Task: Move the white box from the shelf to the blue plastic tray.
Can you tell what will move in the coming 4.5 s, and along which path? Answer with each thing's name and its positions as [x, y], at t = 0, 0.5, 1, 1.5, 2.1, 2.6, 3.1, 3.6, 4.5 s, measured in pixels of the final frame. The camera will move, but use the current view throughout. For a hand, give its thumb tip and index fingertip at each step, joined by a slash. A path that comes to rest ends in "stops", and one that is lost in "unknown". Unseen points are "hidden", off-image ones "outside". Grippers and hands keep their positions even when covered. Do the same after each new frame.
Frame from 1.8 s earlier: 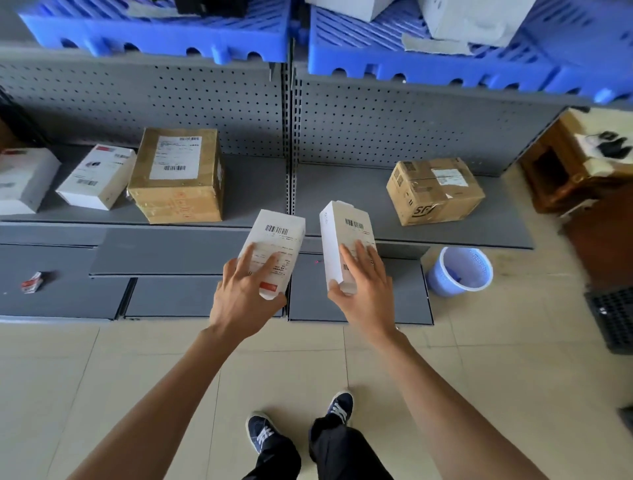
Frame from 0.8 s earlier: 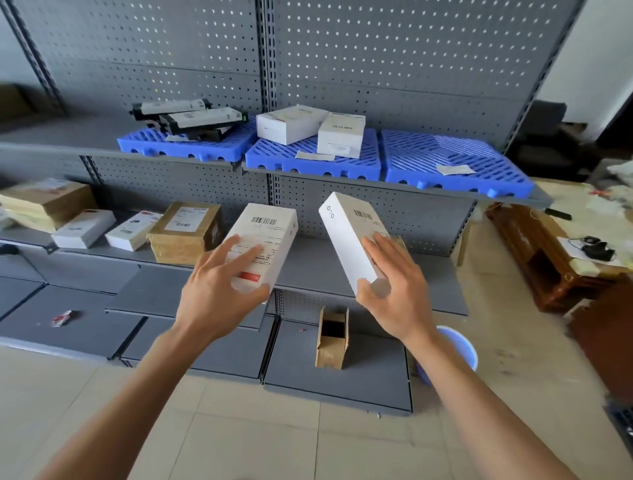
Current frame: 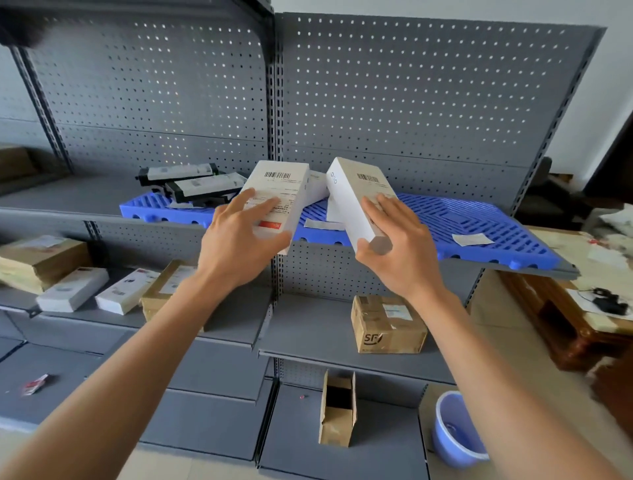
white box with barcode and red mark: [274, 198] [285, 164] [293, 165] [294, 167] [289, 171] [289, 171] [289, 171] hidden hidden
white box with barcodes: [360, 200] [345, 169] [341, 176] [339, 171] [342, 176] [342, 176] [342, 176] hidden hidden
left hand: [285, 229]/[274, 191] [297, 181]/[288, 158] [312, 174]/[294, 159] [310, 184]/[302, 165] [315, 196]/[307, 179] [239, 254]/[238, 241] [71, 342]/[73, 321] outside outside
right hand: [363, 238]/[366, 201] [342, 195]/[345, 166] [334, 192]/[343, 173] [331, 190]/[339, 173] [338, 199]/[340, 179] [273, 254]/[273, 255] [122, 325]/[128, 322] [21, 339]/[28, 334] [1, 313]/[9, 313]

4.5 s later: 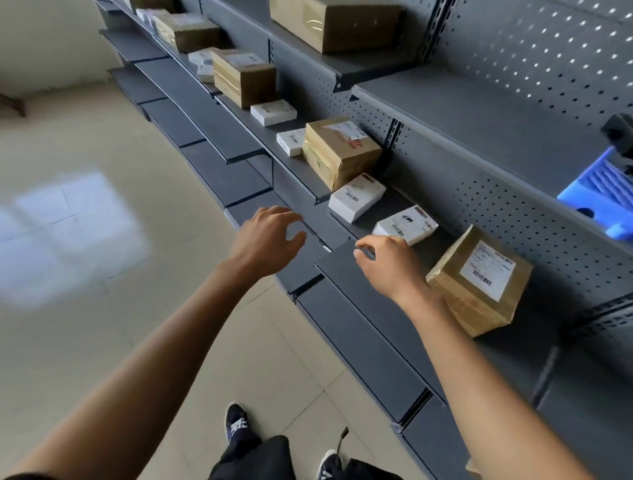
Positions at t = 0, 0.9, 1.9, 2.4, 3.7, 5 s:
white box with red-gray stripe: [357, 196] [357, 196] [357, 196] [365, 198] [367, 190] [441, 368]
white box with product picture: [405, 226] [405, 226] [405, 226] [402, 231] [403, 231] outside
left hand: [306, 230]/[301, 216] [337, 209]/[342, 199] [349, 214]/[357, 212] [358, 210]/[362, 201] [339, 203]/[355, 192] [364, 369]/[416, 360]
right hand: [359, 249]/[359, 247] [366, 233]/[380, 222] [376, 253]/[388, 237] [369, 237]/[396, 231] [369, 238]/[392, 233] outside

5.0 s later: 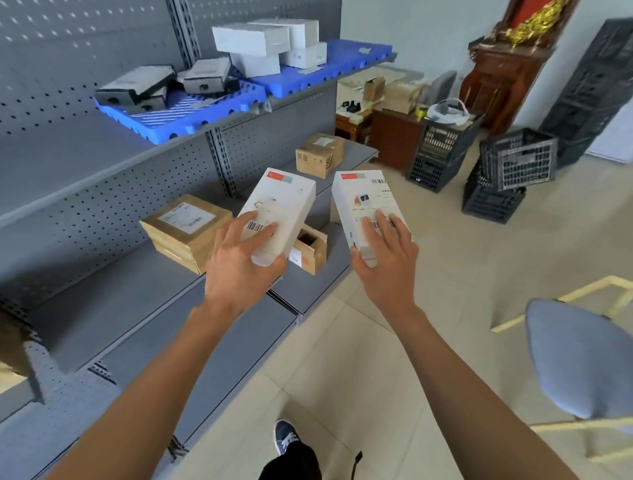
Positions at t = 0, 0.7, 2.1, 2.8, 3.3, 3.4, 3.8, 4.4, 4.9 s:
white box with red-gray stripe: [277, 213] [282, 107] [245, 20] [244, 25] [240, 22] [231, 22] stops
white box with product picture: [367, 210] [361, 101] [312, 11] [290, 6] [293, 5] [294, 8] [294, 8] [294, 8] hidden
left hand: [282, 254]/[273, 227] [282, 130]/[275, 105] [267, 11]/outside [261, 2]/[248, 0] [263, 6]/outside [266, 11]/[260, 2] [282, 55]/[277, 52] [238, 133]/[227, 128] [180, 237]/[156, 231]
right hand: [355, 247]/[368, 222] [351, 130]/[364, 107] [312, 28]/[314, 14] [286, 18]/[294, 4] [292, 34]/[290, 5] [294, 37]/[291, 12] [292, 52]/[284, 44] [254, 120]/[244, 116] [199, 218]/[182, 213]

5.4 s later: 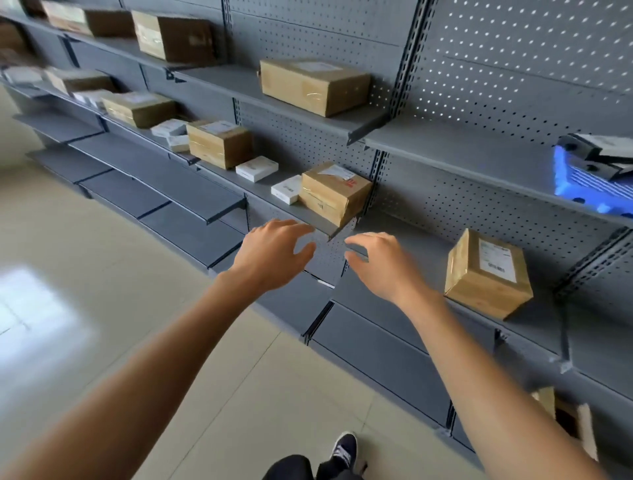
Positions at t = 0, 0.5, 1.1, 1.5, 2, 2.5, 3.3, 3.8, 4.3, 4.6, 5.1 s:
flat white box with shipping label: [257, 168] [257, 168] [257, 168] [257, 168] [257, 168] [257, 168] [257, 168] [259, 176] [259, 180] stops
flat white box with shipping label: [288, 189] [288, 189] [288, 189] [288, 189] [288, 189] [288, 189] [288, 189] [287, 187] [286, 191] [279, 197] [272, 196]
left hand: [317, 240]/[315, 224] [225, 236]/[223, 225] [175, 205]/[173, 198] [171, 188]/[173, 183] [201, 178]/[205, 177] [234, 179]/[238, 175] [243, 184]/[249, 179] [246, 176]/[250, 169] [246, 184]/[251, 173] [239, 186]/[246, 174] [234, 184]/[244, 173]
right hand: [348, 249]/[346, 237] [260, 231]/[260, 223] [218, 203]/[217, 202] [211, 190]/[212, 188] [235, 193]/[240, 191] [268, 192]/[277, 186] [268, 199]/[274, 191] [263, 195]/[274, 190] [263, 197]/[276, 192] [256, 203]/[269, 197] [249, 202]/[262, 196]

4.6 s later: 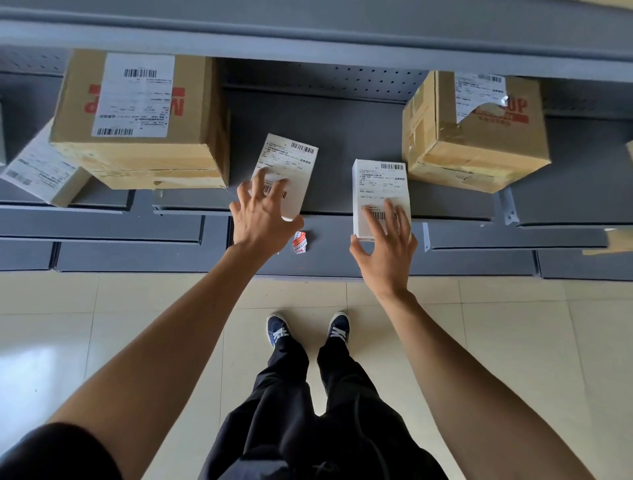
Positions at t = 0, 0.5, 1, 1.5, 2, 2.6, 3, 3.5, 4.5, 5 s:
flat white box with shipping label: [284, 174] [308, 187] [417, 237] outside outside outside outside outside outside outside
flat white box with shipping label: [382, 198] [403, 222] [526, 281] outside outside outside outside outside outside outside
left hand: [300, 221]/[285, 183] [315, 239]/[306, 198] [417, 308]/[421, 260] outside outside outside outside outside outside outside
right hand: [357, 237]/[368, 211] [375, 262]/[392, 238] [493, 332]/[524, 311] outside outside outside outside outside outside outside

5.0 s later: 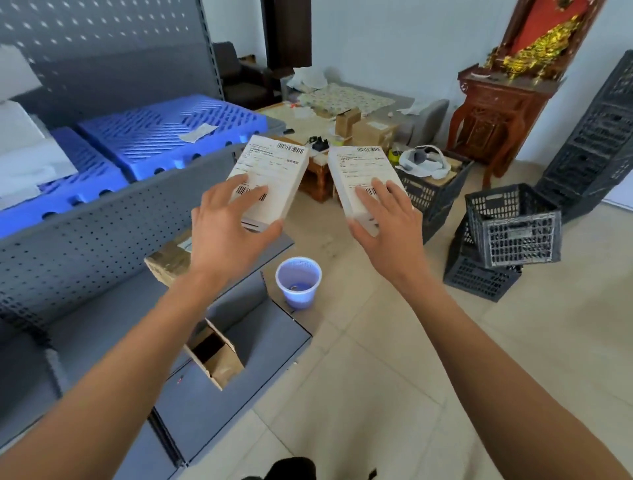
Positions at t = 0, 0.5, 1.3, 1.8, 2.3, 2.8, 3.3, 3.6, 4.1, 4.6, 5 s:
flat white box with shipping label: [267, 180] [207, 142] [146, 99] [147, 114] [138, 118] [138, 118] [138, 118] [138, 118] hidden hidden hidden
flat white box with shipping label: [365, 180] [308, 143] [232, 100] [211, 116] [200, 117] [200, 117] [200, 117] [200, 117] hidden hidden hidden
left hand: [280, 222]/[264, 189] [228, 170]/[206, 143] [163, 109]/[142, 94] [154, 119]/[140, 114] [183, 126]/[164, 113] [197, 152]/[178, 144] [88, 381]/[46, 372] outside unknown
right hand: [353, 219]/[361, 191] [305, 168]/[307, 144] [213, 109]/[218, 92] [212, 113]/[210, 100] [227, 126]/[218, 114] [230, 149]/[218, 142] [144, 319]/[122, 316] outside outside unknown

